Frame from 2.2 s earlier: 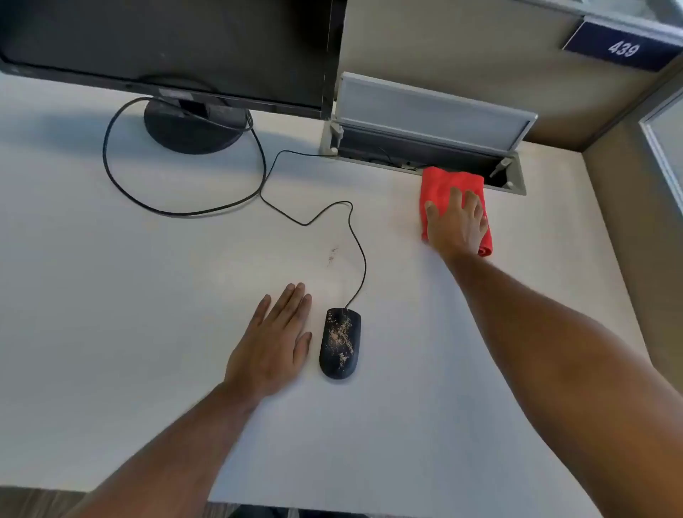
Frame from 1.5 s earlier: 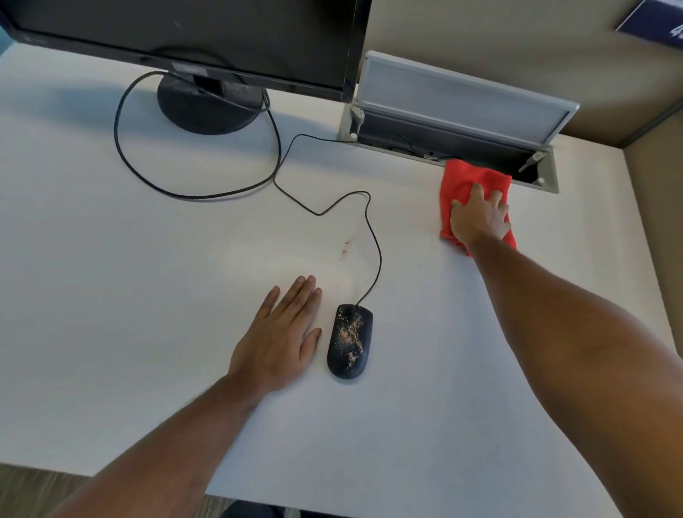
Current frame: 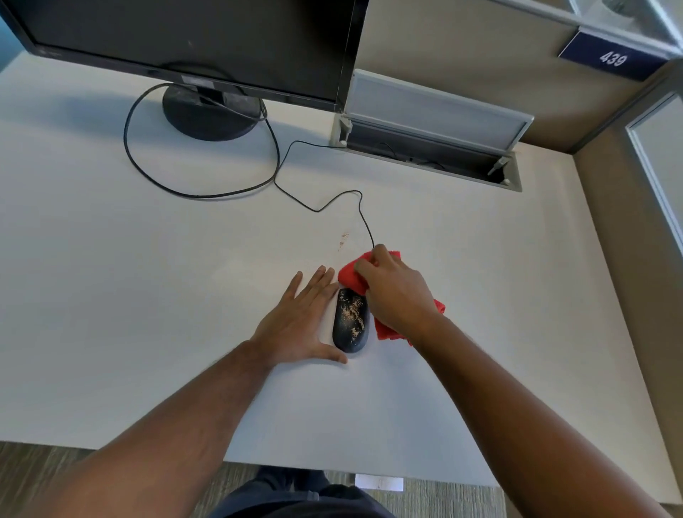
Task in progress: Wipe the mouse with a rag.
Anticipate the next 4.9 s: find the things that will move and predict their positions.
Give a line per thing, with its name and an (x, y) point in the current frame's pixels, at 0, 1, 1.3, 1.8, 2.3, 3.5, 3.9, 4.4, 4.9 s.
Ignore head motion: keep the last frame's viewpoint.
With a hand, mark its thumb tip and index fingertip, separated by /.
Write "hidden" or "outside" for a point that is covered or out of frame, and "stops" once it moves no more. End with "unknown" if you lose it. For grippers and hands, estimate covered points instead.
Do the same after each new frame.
red rag: (388, 295) (370, 325) (390, 310) (415, 323) (398, 299) (419, 309) (390, 313) (394, 311) (394, 295)
right hand: (367, 290)/(355, 263) (350, 317)/(329, 305) (388, 294)/(362, 279) (411, 310)/(392, 311) (385, 298)/(367, 286) (392, 309)/(383, 304) (376, 312)/(358, 301) (375, 311)/(357, 297) (384, 288)/(368, 274)

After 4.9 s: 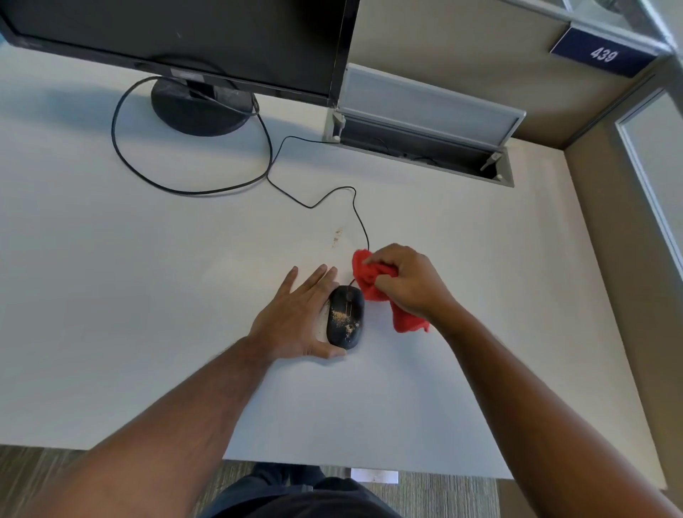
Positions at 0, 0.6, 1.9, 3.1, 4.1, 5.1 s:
red rag: (388, 290) (370, 303) (371, 307) (385, 324) (397, 316) (392, 313)
right hand: (378, 284)/(362, 270) (362, 295)/(346, 291) (359, 305)/(341, 298) (374, 318)/(357, 305) (389, 360)/(372, 363) (379, 333)/(364, 319)

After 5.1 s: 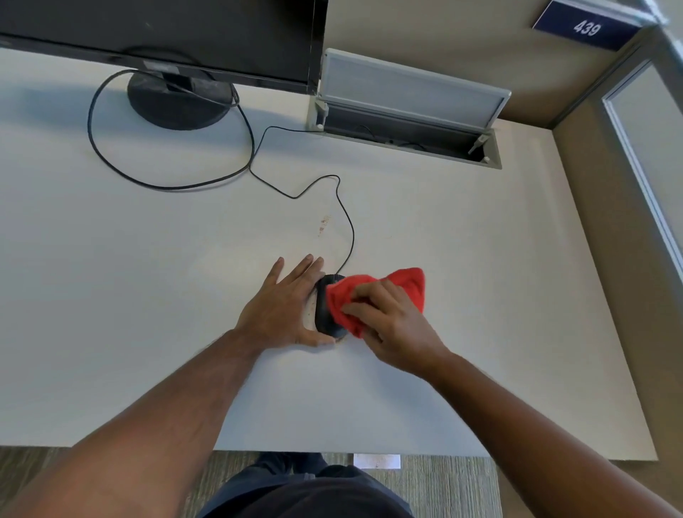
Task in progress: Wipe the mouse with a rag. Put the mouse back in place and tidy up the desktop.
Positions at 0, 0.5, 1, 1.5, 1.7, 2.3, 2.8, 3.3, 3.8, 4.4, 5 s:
red rag: (378, 299) (399, 297) (374, 301) (373, 305) (396, 303) (373, 302) (401, 287) (399, 278) (384, 219) (337, 270) (377, 345)
black wired mouse: (332, 305) (332, 305) (332, 305) (332, 305) (332, 305) (332, 305) (332, 305) (335, 300) (294, 247) (288, 245) (333, 265)
left hand: (336, 341)/(323, 267) (335, 341)/(322, 267) (332, 341)/(321, 266) (335, 342)/(322, 266) (335, 342)/(323, 267) (336, 340)/(322, 266) (337, 342)/(319, 260) (347, 335)/(335, 258) (311, 280)/(281, 210) (308, 281)/(274, 208) (349, 303)/(322, 230)
right hand: (365, 319)/(350, 306) (381, 323)/(368, 320) (361, 340)/(345, 341) (362, 343)/(343, 341) (386, 321)/(370, 311) (359, 316)/(348, 299) (380, 270)/(388, 253) (396, 276)/(393, 247) (373, 211)/(376, 198) (339, 279)/(310, 285) (377, 350)/(355, 365)

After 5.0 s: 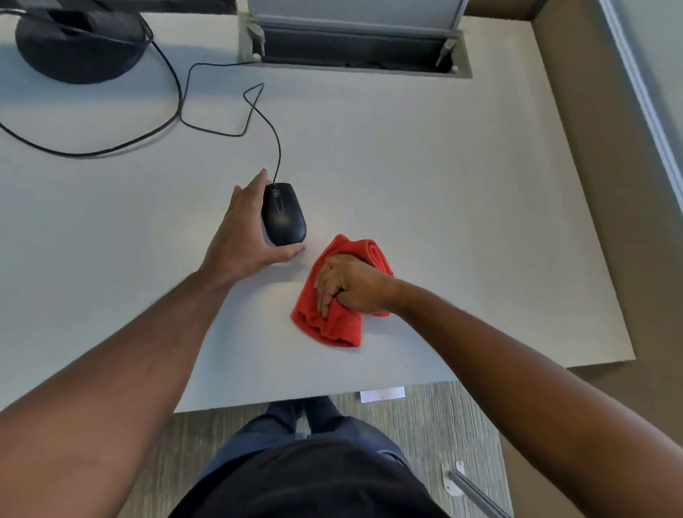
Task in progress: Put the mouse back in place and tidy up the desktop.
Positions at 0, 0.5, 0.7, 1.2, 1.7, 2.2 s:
red rag: (341, 290) (435, 390) (477, 463) (443, 239) (398, 150) (407, 75)
black wired mouse: (283, 214) (313, 223) (314, 221) (306, 225) (295, 230) (294, 223)
left hand: (304, 251)/(265, 176) (327, 259)/(302, 185) (327, 259)/(304, 185) (323, 257)/(294, 188) (313, 267)/(287, 194) (310, 262)/(282, 183)
right hand: (343, 295)/(322, 313) (432, 399)/(408, 404) (446, 470)/(432, 456) (462, 258)/(451, 212) (414, 151)/(410, 122) (425, 73)/(420, 50)

